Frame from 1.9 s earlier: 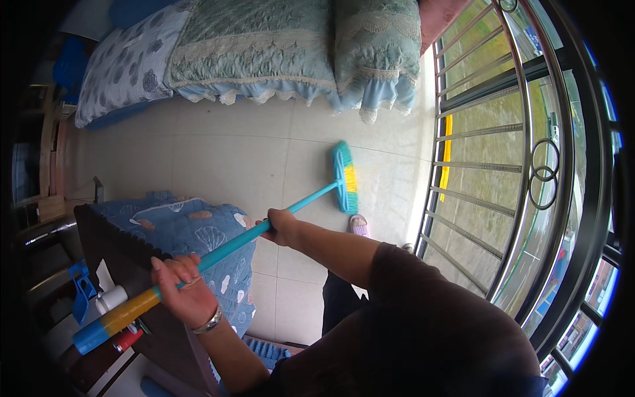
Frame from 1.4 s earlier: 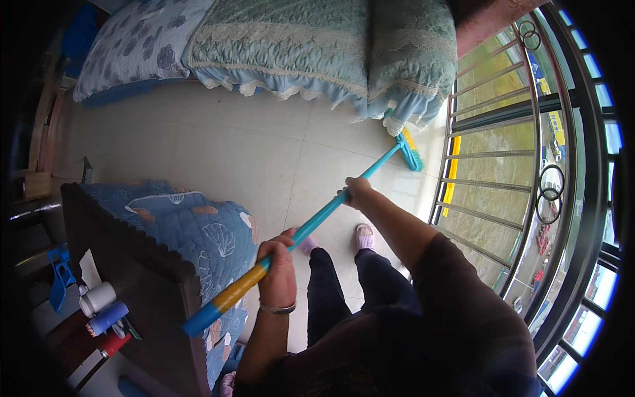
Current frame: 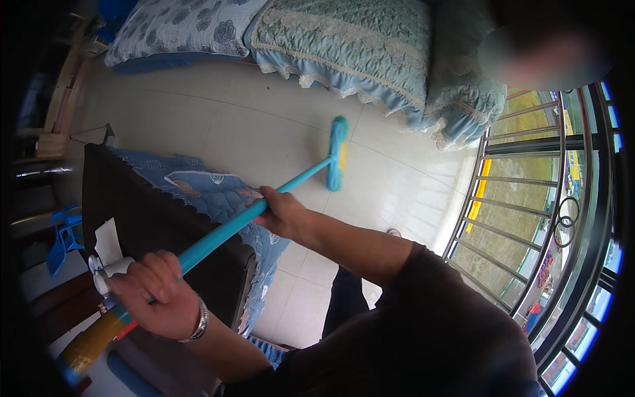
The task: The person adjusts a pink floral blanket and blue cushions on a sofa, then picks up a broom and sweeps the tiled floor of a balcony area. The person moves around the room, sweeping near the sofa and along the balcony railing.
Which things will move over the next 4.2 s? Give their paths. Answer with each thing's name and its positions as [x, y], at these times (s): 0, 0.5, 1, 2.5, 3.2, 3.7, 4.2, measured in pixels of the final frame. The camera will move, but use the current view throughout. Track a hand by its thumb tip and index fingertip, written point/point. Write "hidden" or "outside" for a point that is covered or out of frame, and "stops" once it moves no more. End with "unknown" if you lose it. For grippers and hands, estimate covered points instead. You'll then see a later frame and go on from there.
teal and yellow broom: [284, 189] [271, 212] [311, 197] [370, 367] [363, 371] [353, 371] [314, 316]
left hand: [120, 276]/[154, 295] [163, 226]/[179, 246] [220, 227]/[228, 235] outside [386, 337]/[372, 351] [353, 337]/[349, 345] [341, 295]/[340, 294]
right hand: [265, 189]/[260, 198] [280, 199]/[276, 204] [325, 176]/[327, 183] [380, 362]/[387, 356] [376, 349]/[375, 344] [360, 355]/[362, 351] [386, 266]/[363, 269]

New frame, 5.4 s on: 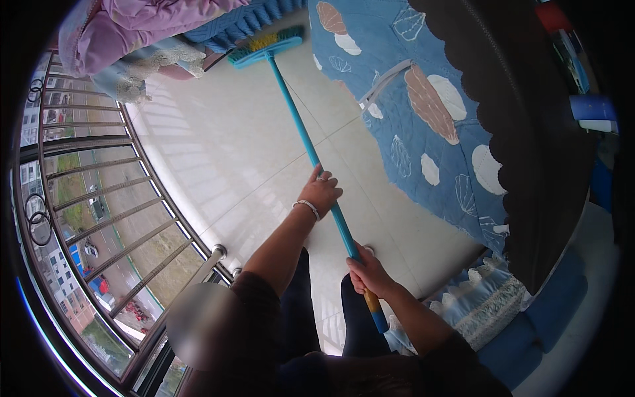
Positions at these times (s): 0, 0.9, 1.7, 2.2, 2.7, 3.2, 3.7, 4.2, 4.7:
teal and yellow broom: [308, 144] [295, 185] [242, 194] [234, 200] [308, 204] [337, 158] [359, 215] [399, 266] [371, 289]
left hand: [331, 199]/[332, 200] [333, 233]/[332, 232] [289, 229]/[289, 226] [298, 254]/[294, 248] [362, 290]/[362, 288] [357, 212]/[360, 206] [391, 292]/[390, 288] [418, 333]/[419, 329] [383, 306]/[381, 303]
right hand: [351, 264]/[349, 245] [369, 288]/[359, 277] [330, 285]/[323, 268] [335, 311]/[330, 291] [379, 345]/[385, 322] [370, 257]/[372, 235] [400, 334]/[403, 310] [428, 362]/[428, 346] [412, 364]/[411, 340]

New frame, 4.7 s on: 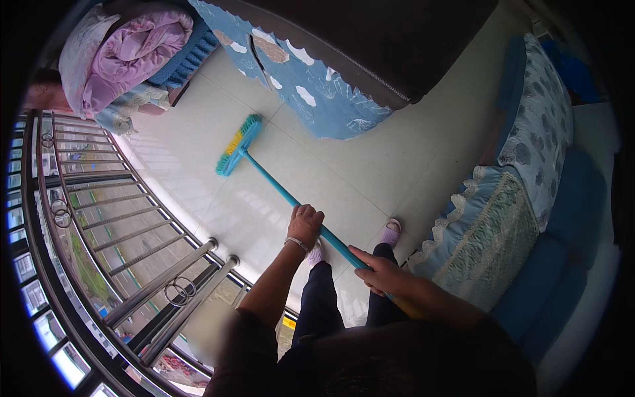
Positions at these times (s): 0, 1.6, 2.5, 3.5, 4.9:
teal and yellow broom: [290, 198] [359, 257] [393, 227] [488, 145] [527, 125]
left hand: [326, 227]/[320, 223] [403, 256]/[395, 258] [418, 225]/[407, 225] [491, 156]/[490, 151] [506, 138]/[508, 133]
right hand: [360, 274]/[355, 249] [463, 281]/[444, 262] [506, 242]/[499, 245] [574, 132]/[574, 144] [593, 146]/[590, 155]

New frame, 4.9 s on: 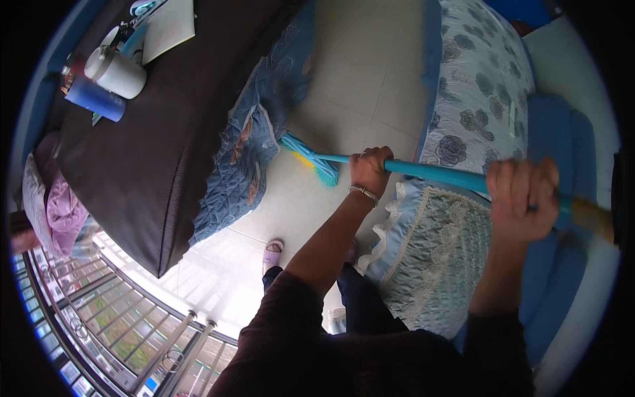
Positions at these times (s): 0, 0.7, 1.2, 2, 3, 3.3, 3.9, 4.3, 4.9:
teal and yellow broom: [389, 165] [323, 276] [296, 292] [321, 297] [309, 280] [320, 210] [315, 254] [329, 269] [332, 261]
left hand: [391, 169]/[391, 161] [332, 298]/[331, 297] [301, 335]/[304, 333] [302, 370]/[302, 371] [305, 332]/[300, 314] [315, 233]/[311, 221] [309, 302]/[301, 280] [330, 331]/[327, 329] [330, 274]/[325, 278]
right hand: [545, 188]/[536, 204] outside/[348, 390] outside/[304, 385] outside/[304, 396] [285, 374]/[300, 359] [294, 288]/[307, 272] [292, 357]/[301, 343] [311, 388]/[318, 374] [316, 342]/[317, 329]

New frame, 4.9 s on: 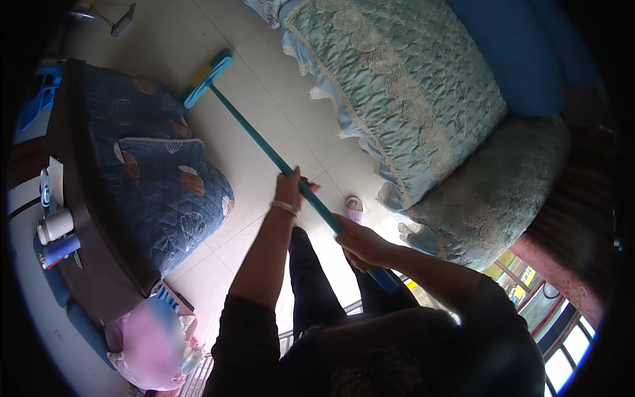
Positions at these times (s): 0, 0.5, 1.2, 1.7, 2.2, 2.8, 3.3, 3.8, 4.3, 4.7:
teal and yellow broom: [272, 155] [289, 175] [357, 211] [279, 144] [231, 122] [321, 148] [222, 103] [230, 103] [249, 69] [195, 39]
left hand: [298, 168]/[301, 177] [327, 205]/[325, 210] [412, 268]/[415, 275] [321, 171]/[323, 178] [258, 150]/[262, 152] [369, 229]/[372, 213] [258, 138]/[277, 135] [295, 143]/[306, 148] [358, 98]/[370, 111] [242, 51]/[253, 60]
right hand: [342, 242]/[335, 227] [356, 268]/[356, 244] [435, 320]/[433, 302] [347, 219]/[342, 193] [273, 180]/[272, 165] [427, 285]/[425, 261] [263, 143]/[263, 136] [295, 158]/[293, 149] [357, 116]/[351, 104] [230, 57]/[234, 59]

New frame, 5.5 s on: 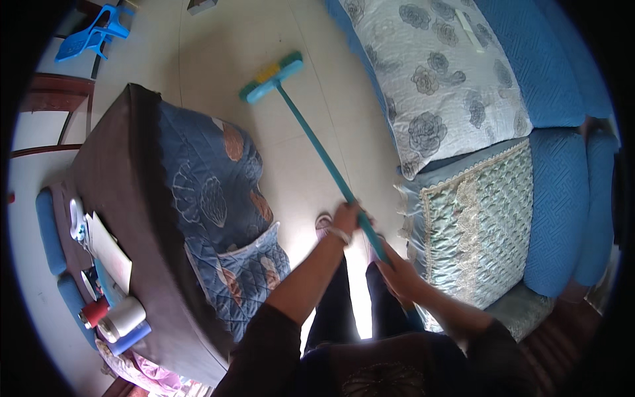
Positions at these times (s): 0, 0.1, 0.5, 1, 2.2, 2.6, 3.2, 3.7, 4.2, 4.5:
teal and yellow broom: [324, 157] [334, 172] [303, 161] [336, 190] [283, 136] [360, 196] [344, 162] [292, 104] [322, 101] [167, 83]
left hand: [361, 204]/[361, 211] [381, 230]/[380, 233] [332, 194]/[335, 205] [399, 276]/[392, 268] [328, 176]/[328, 175] [424, 254]/[424, 260] [401, 242]/[402, 234] [321, 128]/[325, 137] [367, 177]/[359, 130] [168, 81]/[168, 87]
right hand: [382, 272]/[384, 250] [402, 295]/[404, 271] [356, 261]/[358, 240] [409, 316]/[411, 295] [359, 219]/[358, 198] [447, 310]/[446, 290] [429, 299]/[430, 279] [348, 192]/[348, 174] [393, 180]/[382, 195] [233, 107]/[245, 122]

